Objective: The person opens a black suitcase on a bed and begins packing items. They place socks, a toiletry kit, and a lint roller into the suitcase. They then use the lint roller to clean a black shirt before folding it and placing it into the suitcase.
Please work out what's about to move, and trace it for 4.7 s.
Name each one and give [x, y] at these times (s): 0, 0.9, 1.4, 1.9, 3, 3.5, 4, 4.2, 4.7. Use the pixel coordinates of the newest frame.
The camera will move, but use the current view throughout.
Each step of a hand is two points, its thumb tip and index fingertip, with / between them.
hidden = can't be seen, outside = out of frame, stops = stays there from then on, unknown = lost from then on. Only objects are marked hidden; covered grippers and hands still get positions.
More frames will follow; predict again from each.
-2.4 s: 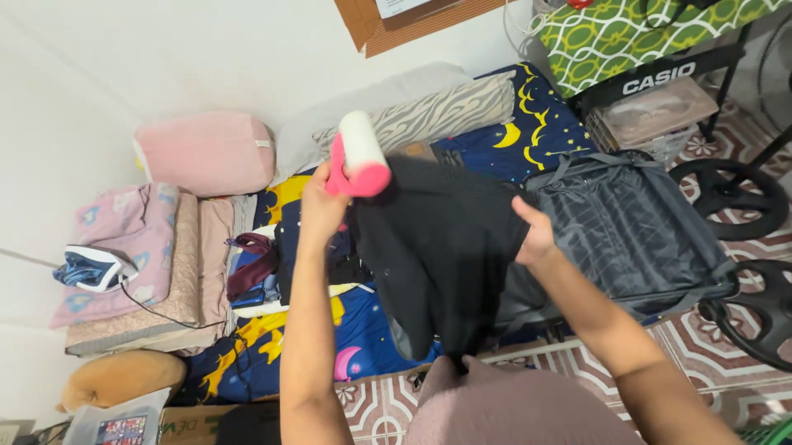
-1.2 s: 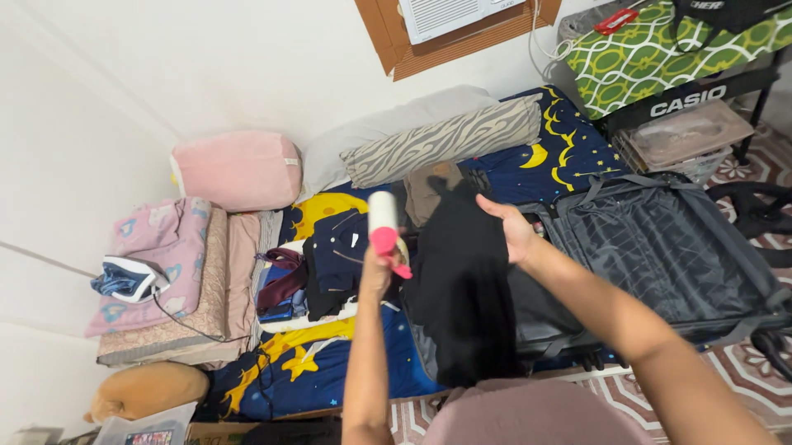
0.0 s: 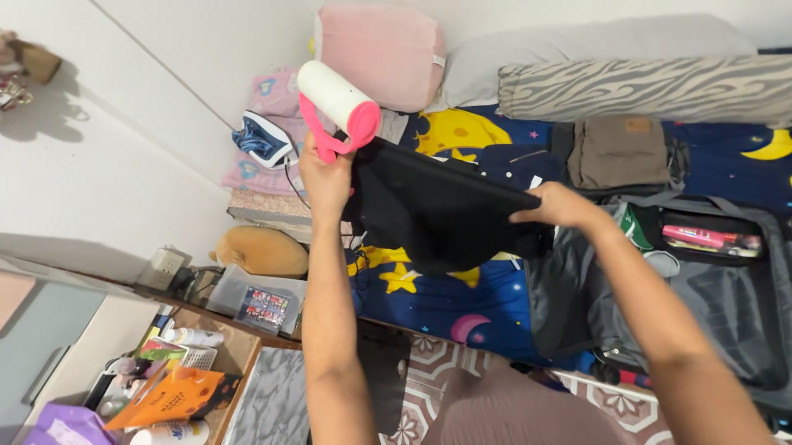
pink lint roller: [335, 111] [438, 126] [452, 172] [492, 188] [450, 239] [447, 230] [417, 207] [428, 214] [443, 205]
loose black shirt: [436, 208] [510, 176] [483, 173] [483, 173] [498, 205] [505, 206] [498, 184] stops
left hand: [355, 138]/[339, 133] [446, 133]/[432, 128] [441, 169]/[439, 167] [465, 184]/[465, 178] [432, 236]/[422, 242] [436, 222]/[425, 223] [415, 218]/[415, 220] [427, 220]/[428, 227] [442, 213]/[435, 209]
right hand: [515, 220]/[516, 211] [533, 190]/[536, 170] [526, 203]/[534, 186] [528, 201]/[535, 187] [436, 271]/[433, 270] [426, 276]/[420, 265] [480, 222]/[481, 210] [489, 207]/[494, 191] [488, 211]/[488, 195]

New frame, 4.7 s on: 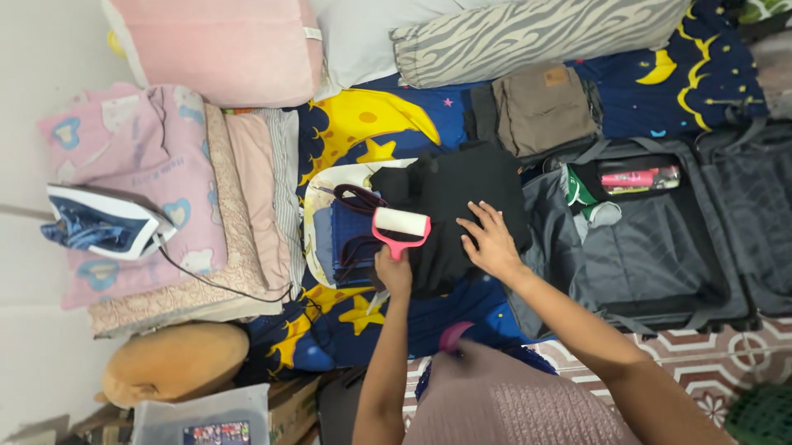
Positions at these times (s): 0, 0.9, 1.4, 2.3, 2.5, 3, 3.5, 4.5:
pink lint roller: [400, 230] outside [623, 228] [624, 236] stops
loose black shirt: [460, 210] [724, 168] [690, 274] [646, 272] stops
folded navy polo shirt: hidden hidden [454, 213] [474, 219] [467, 216] [496, 216] [362, 171] [262, 145]
left hand: [405, 246]/[395, 243] outside [647, 252]/[635, 239] [469, 219]/[428, 199] [454, 217]/[427, 203] [475, 216]/[444, 186] [324, 190]/[262, 164] [203, 167]/[184, 140]
right hand: [464, 240]/[459, 221] [671, 195]/[697, 178] outside [504, 195]/[491, 203] [505, 196]/[484, 209] [517, 194]/[496, 199] [397, 159]/[378, 165] [308, 159]/[301, 162]

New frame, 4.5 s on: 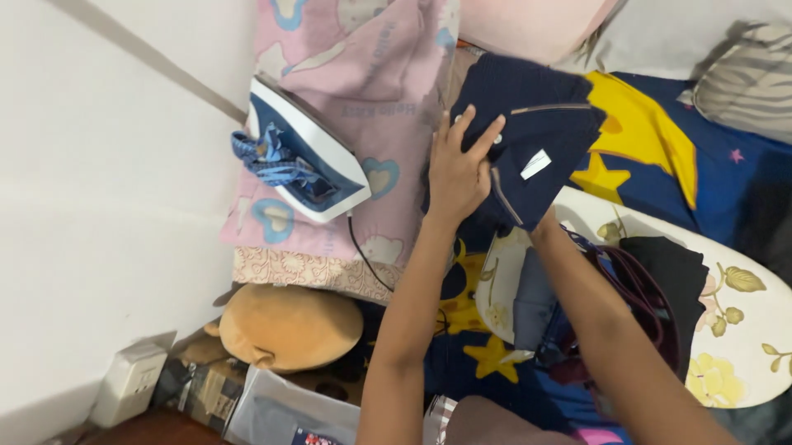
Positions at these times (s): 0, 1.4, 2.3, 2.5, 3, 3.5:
folded navy polo shirt: [520, 142] [499, 152] stops
small pile of black, maroon and blue clothes: [613, 309] [585, 310] [555, 282] stops
left hand: [483, 155]/[499, 115] [596, 375]/[590, 323] outside outside outside outside
right hand: [525, 169]/[506, 165] [575, 312]/[609, 317] outside outside outside outside

